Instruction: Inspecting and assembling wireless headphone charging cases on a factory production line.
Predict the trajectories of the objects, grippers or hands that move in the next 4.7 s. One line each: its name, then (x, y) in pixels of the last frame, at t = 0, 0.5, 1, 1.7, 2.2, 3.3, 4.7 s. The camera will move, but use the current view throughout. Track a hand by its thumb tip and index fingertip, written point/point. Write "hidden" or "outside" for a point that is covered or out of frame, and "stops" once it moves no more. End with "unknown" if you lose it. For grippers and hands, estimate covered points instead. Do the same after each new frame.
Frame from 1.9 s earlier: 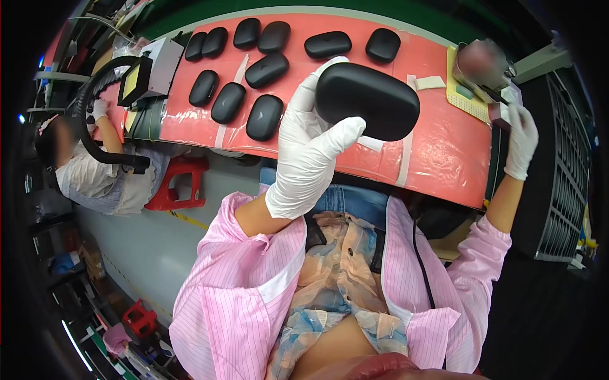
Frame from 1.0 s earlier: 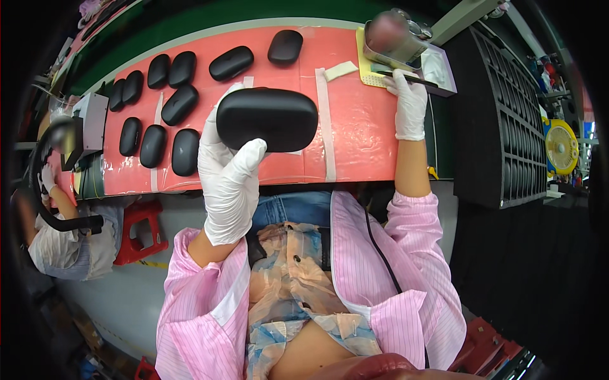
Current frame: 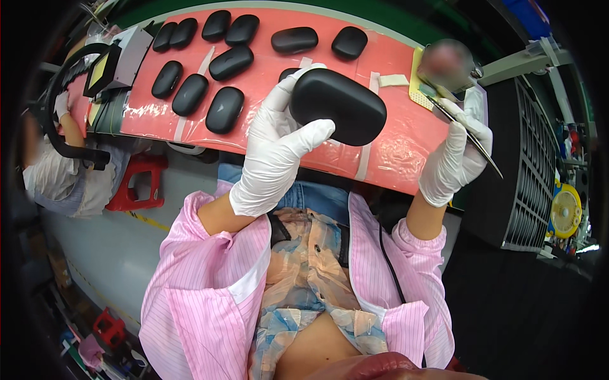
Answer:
black charging case: (339, 106) (324, 109) (323, 109) (321, 110) (323, 109) (329, 118) hidden
metal tweezers: (466, 134) (449, 107) (445, 109) (445, 111) (445, 111) (430, 136) hidden
left hand: (329, 128)/(311, 72) (313, 127)/(305, 81) unknown
right hand: (454, 120)/(459, 115) (437, 98)/(440, 94) (432, 98)/(435, 95) (431, 99)/(435, 97) (433, 98)/(436, 96) (388, 134)/(400, 119) (388, 77)/(385, 65)

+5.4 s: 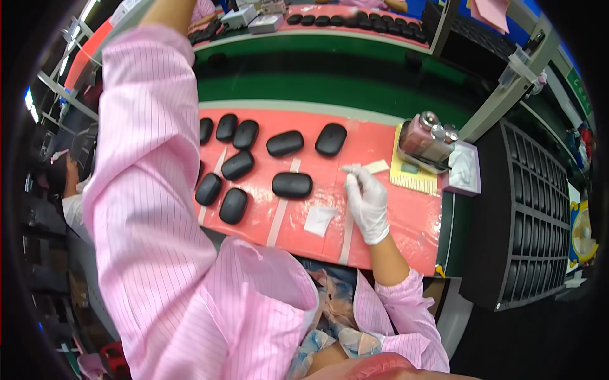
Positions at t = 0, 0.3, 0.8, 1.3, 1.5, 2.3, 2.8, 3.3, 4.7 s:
black charging case: (331, 139) (336, 139) (299, 206) (299, 239) (300, 240) (289, 248) (219, 267) (155, 221) (239, 223)
small white wiping cloth: (320, 219) (320, 219) (320, 219) (320, 219) (320, 219) (320, 219) (310, 221) (321, 221) (262, 227)
left hand: outside (340, 154)/(330, 117) (306, 225)/(305, 191) (302, 262)/(302, 218) (303, 266)/(305, 220) (274, 226)/(310, 223) (183, 244)/(243, 245) (153, 222)/(156, 220) (204, 205)/(262, 181)
right hand: (349, 178)/(344, 170) (372, 170)/(366, 160) (309, 231)/(311, 193) (305, 256)/(304, 217) (325, 240)/(317, 210) (422, 248)/(426, 238) (316, 220)/(318, 206) (332, 228)/(323, 216) (295, 228)/(268, 225)

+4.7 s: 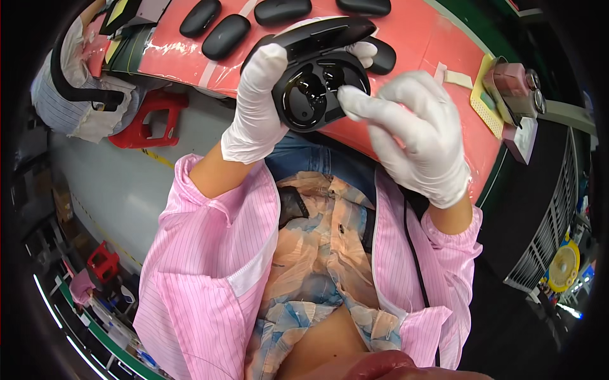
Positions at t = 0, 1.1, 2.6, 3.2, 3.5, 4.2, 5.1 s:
black charging case: (319, 84) (350, 111) (368, 110) (376, 112) (362, 118) (355, 104) (348, 114)
small white wiping cloth: (350, 100) (362, 50) (407, 104) (360, 130) (421, 94) (399, 137) (349, 166)
left hand: (262, 33)/(358, 30) (316, 38)/(377, 69) (366, 129)/(375, 72) (364, 121)/(376, 60) (366, 106)/(376, 85) (334, 64)/(378, 76) (335, 50)/(420, 89)
right hand: (388, 115)/(359, 99) (394, 75)/(368, 56) (395, 122)/(389, 103) (372, 145)/(361, 126) (408, 109)/(404, 86) (394, 145)/(388, 129) (373, 167)/(351, 163)

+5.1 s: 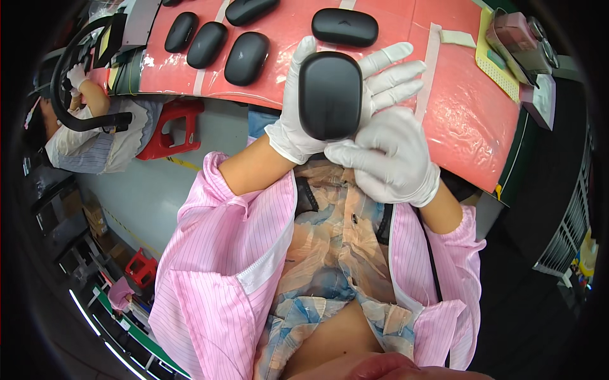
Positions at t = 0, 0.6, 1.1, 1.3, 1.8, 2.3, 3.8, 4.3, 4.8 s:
black charging case: (330, 95) (451, 91) (506, 109) stops
black charging case: (344, 28) (344, 28) (376, 42) (396, 63) (382, 89) (396, 86) (140, 119) (176, 121) (216, 104)
small white wiping cloth: (335, 150) (408, 90) (408, 90) hidden hidden hidden (424, 88) (418, 92) (306, 89)
left hand: (299, 33)/(407, 53) (387, 86)/(390, 19) (380, 50)/(372, 26) (367, 48)/(394, 42) (389, 131)/(376, 62) (394, 138)/(387, 69) (141, 113)/(145, 113) (145, 132)/(167, 104) (149, 102)/(251, 43)
right hand: (368, 148)/(338, 147) (440, 107)/(468, 80) (424, 113)/(453, 76) (381, 109)/(411, 57) (396, 121)/(405, 69) (403, 117)/(409, 109) (418, 104)/(412, 81) (405, 101)/(398, 85) (321, 93)/(283, 85)

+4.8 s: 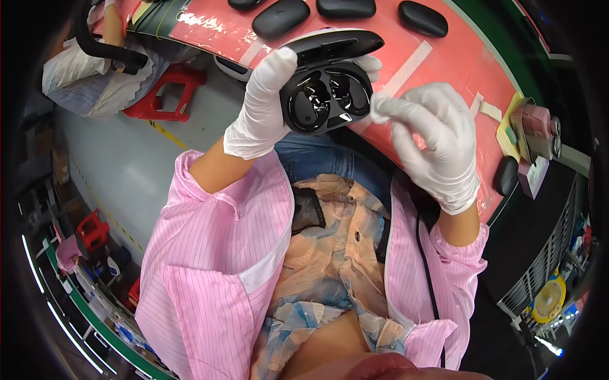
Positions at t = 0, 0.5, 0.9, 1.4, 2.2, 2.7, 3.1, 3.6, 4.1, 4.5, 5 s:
black charging case: (328, 87) (367, 100) (361, 108) (371, 109) (389, 106) (394, 128) (404, 129) (413, 124) (422, 129) (412, 135) (409, 130)
small white wiping cloth: (380, 108) (356, 121) (377, 111) (397, 112) (452, 113) (423, 113) (439, 135) (410, 127) (394, 134) (465, 117) (450, 101)
left hand: (270, 38)/(365, 45) (351, 36)/(390, 63) (341, 36)/(384, 67) (349, 36)/(397, 83) (384, 76)/(402, 87) (390, 101)/(411, 115) (397, 157)/(411, 97) (401, 139)/(420, 95) (410, 143)/(435, 85) (417, 122)/(425, 108) (391, 74)/(418, 104)
right hand: (402, 121)/(383, 101) (397, 127)/(374, 113) (407, 121)/(385, 104) (424, 120)/(404, 103) (452, 122)/(452, 107) (428, 129)/(428, 107) (447, 143)/(440, 123) (424, 150)/(428, 129) (418, 152)/(420, 129) (456, 130)/(460, 110) (446, 126)/(445, 110)

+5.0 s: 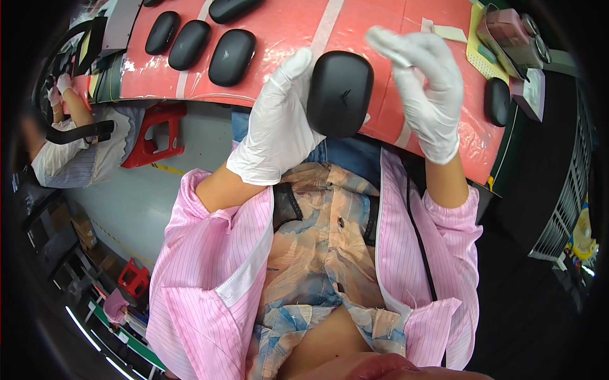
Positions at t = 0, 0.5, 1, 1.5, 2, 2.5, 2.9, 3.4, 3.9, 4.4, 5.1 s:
black charging case: (497, 102) (497, 102) (497, 102) (497, 102) (497, 102) (497, 102) (489, 88) (588, 214) hidden hidden hidden
black charging case: (340, 94) (326, 72) (312, 79) (307, 88) (318, 88) (422, 92) (466, 95) (576, 201) hidden hidden hidden
small white wiping cloth: (381, 41) (369, 101) (333, 133) (323, 129) (439, 102) (424, 90) (411, 81) (411, 81) (410, 83) (415, 87) (393, 16)
left hand: (286, 48)/(344, 61) (276, 42)/(320, 43) (274, 30)/(346, 46) (267, 28)/(382, 35) (276, 18)/(394, 27) (388, 63)/(400, 51) (377, 71)/(387, 59) (389, 77)/(391, 67) (385, 92)/(394, 79) (397, 100)/(409, 88) (326, 11)/outside
right hand: (385, 71)/(370, 54) (371, 108)/(361, 92) (346, 136)/(324, 132) (340, 130)/(328, 121) (432, 113)/(440, 91) (418, 114)/(441, 83) (471, 101)/(483, 95) (570, 209)/(579, 209) (553, 234)/(557, 235) (563, 226)/(570, 228) (398, 38)/(403, 2)

